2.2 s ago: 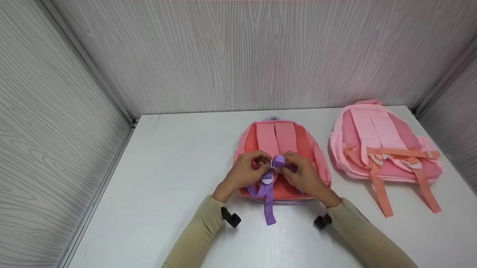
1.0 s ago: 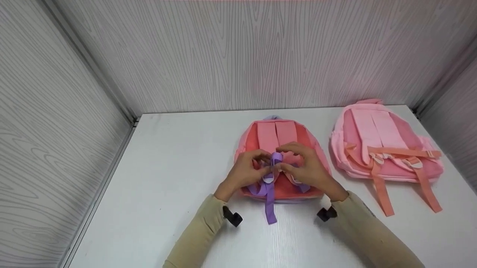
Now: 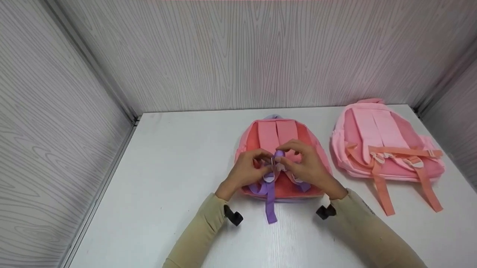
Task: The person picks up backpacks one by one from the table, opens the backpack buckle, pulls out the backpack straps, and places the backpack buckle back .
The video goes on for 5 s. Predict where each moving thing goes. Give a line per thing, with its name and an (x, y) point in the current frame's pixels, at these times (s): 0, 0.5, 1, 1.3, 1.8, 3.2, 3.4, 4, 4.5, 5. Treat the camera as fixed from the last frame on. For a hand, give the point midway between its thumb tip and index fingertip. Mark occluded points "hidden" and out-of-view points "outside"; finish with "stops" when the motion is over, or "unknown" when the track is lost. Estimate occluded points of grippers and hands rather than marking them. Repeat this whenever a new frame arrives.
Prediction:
left hand: (270, 159) (270, 159) (270, 160) (272, 161) (272, 160) (281, 159) (283, 159) (294, 160) (304, 158) (314, 157)
right hand: (273, 153) (274, 153) (277, 152) (281, 152) (292, 147) (317, 146) (318, 147) (322, 149) stops

